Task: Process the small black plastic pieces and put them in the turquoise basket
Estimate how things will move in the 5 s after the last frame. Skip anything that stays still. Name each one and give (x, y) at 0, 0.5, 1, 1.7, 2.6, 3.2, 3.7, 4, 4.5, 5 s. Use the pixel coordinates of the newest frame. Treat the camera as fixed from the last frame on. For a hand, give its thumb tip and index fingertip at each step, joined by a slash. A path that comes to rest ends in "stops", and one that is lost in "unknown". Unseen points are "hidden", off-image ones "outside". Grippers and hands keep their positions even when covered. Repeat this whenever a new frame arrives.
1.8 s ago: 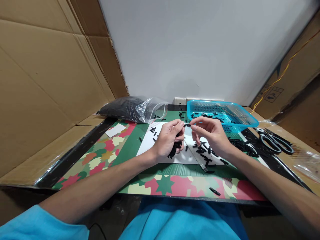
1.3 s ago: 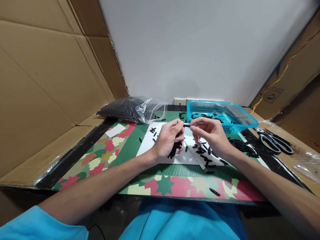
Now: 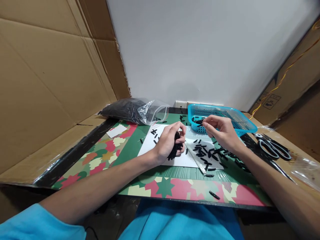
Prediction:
bunch of small black plastic pieces: (175, 146) (174, 145) (179, 155) (177, 150) (177, 147) (177, 148) (176, 147) (177, 148) (178, 150) (177, 148)
small black plastic piece: hidden hidden (186, 143) (192, 130) (191, 129) (191, 129) (191, 127) hidden hidden hidden
small black plastic piece: hidden hidden hidden hidden hidden hidden hidden hidden (184, 141) (192, 130)
left hand: (185, 121)/(184, 133) (183, 120)/(183, 131) (193, 126)/(191, 138) (190, 126)/(188, 137) (191, 126)/(186, 135) (192, 126)/(186, 134) (188, 125)/(185, 133) (188, 125)/(190, 133) (191, 124)/(193, 129) (192, 126)/(188, 138)
right hand: (202, 123)/(205, 129) (202, 124)/(207, 131) (188, 143)/(185, 141) (194, 131)/(197, 132) (193, 132)/(194, 131) (193, 133)/(193, 129) (194, 130)/(194, 131) (210, 117)/(209, 117) (187, 140)/(187, 143) (196, 130)/(196, 133)

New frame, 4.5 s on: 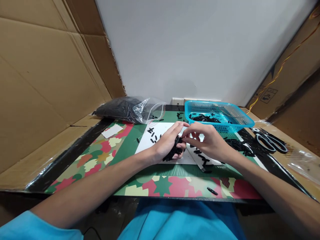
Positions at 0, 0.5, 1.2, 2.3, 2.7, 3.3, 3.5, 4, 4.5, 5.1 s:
bunch of small black plastic pieces: (174, 149) (174, 146) (173, 146) (173, 146) (173, 148) (172, 152) (172, 154) (172, 154) (173, 155) (173, 153)
small black plastic piece: (181, 139) (188, 128) (187, 128) (187, 126) (186, 130) (188, 133) (187, 136) (187, 138) (186, 137) (186, 133)
left hand: (187, 122)/(189, 127) (188, 124)/(184, 136) (185, 123)/(181, 135) (186, 125)/(182, 135) (188, 126)/(182, 136) (191, 132)/(180, 141) (192, 134)/(179, 144) (192, 136)/(182, 145) (190, 135)/(183, 145) (188, 129)/(180, 141)
right hand: (183, 138)/(184, 141) (192, 127)/(192, 130) (191, 129)/(190, 131) (192, 130)/(190, 129) (193, 130)/(187, 133) (190, 133)/(189, 135) (188, 137)/(191, 138) (187, 139)/(191, 139) (186, 136)/(190, 139) (186, 134)/(188, 132)

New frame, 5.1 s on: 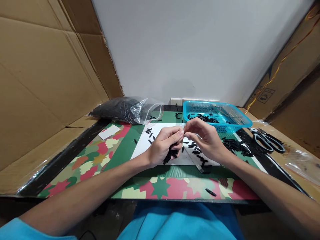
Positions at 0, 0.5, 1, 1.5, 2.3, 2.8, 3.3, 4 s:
bunch of small black plastic pieces: (171, 154) (172, 154) (173, 154) (174, 149) (174, 149) (173, 145) stops
left hand: (187, 130)/(178, 142) (185, 131)/(178, 141) (186, 130)/(179, 141) (188, 134)/(181, 145) (188, 134)/(179, 147) (185, 137)/(181, 147) (185, 137)/(181, 147) (184, 139)/(178, 148)
right hand: (184, 135)/(186, 133) (185, 135)/(189, 134) (188, 133)/(185, 133) (187, 134)/(188, 135) (185, 136)/(188, 137) (186, 137)/(190, 136) (188, 136)/(188, 138) (185, 136)/(190, 139)

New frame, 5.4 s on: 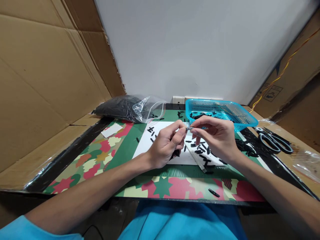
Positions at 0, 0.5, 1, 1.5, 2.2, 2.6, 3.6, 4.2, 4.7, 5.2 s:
small black plastic piece: hidden hidden hidden (180, 141) (187, 128) stops
left hand: (187, 129)/(183, 139) (187, 128)/(182, 139) (183, 121)/(190, 135) (186, 122)/(185, 137) (187, 122)/(183, 135) (188, 123)/(183, 135) (187, 123)/(182, 134) (188, 124)/(181, 136) stops
right hand: (190, 131)/(191, 130) (190, 132)/(191, 130) (198, 120)/(194, 119) (183, 139)/(182, 142) (189, 132)/(189, 127) (191, 130)/(189, 129) (192, 128)/(190, 129) (192, 127)/(190, 131) (192, 128)/(190, 130) (193, 131)/(189, 132)

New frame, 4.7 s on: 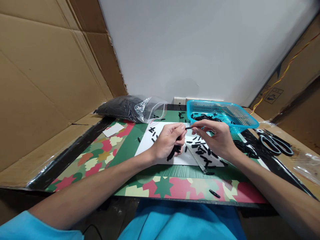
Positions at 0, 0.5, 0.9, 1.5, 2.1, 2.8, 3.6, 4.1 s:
bunch of small black plastic pieces: (175, 149) (175, 150) (176, 150) (175, 151) (174, 149) (174, 149) (174, 146) (183, 145)
left hand: (190, 124)/(181, 137) (191, 126)/(181, 137) (192, 126)/(182, 137) (192, 129)/(183, 140) (190, 125)/(178, 135) (190, 124)/(179, 137) (182, 114)/(188, 124) (188, 118)/(195, 129)
right hand: (194, 128)/(191, 130) (194, 131)/(190, 133) (194, 131)/(190, 132) (196, 132)/(191, 135) (195, 128)/(197, 130) (192, 129)/(190, 130) (183, 133)/(181, 136) (190, 137)/(186, 138)

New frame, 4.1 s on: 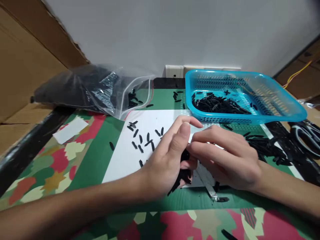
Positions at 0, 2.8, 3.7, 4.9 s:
bunch of small black plastic pieces: (183, 171) hidden hidden (182, 163)

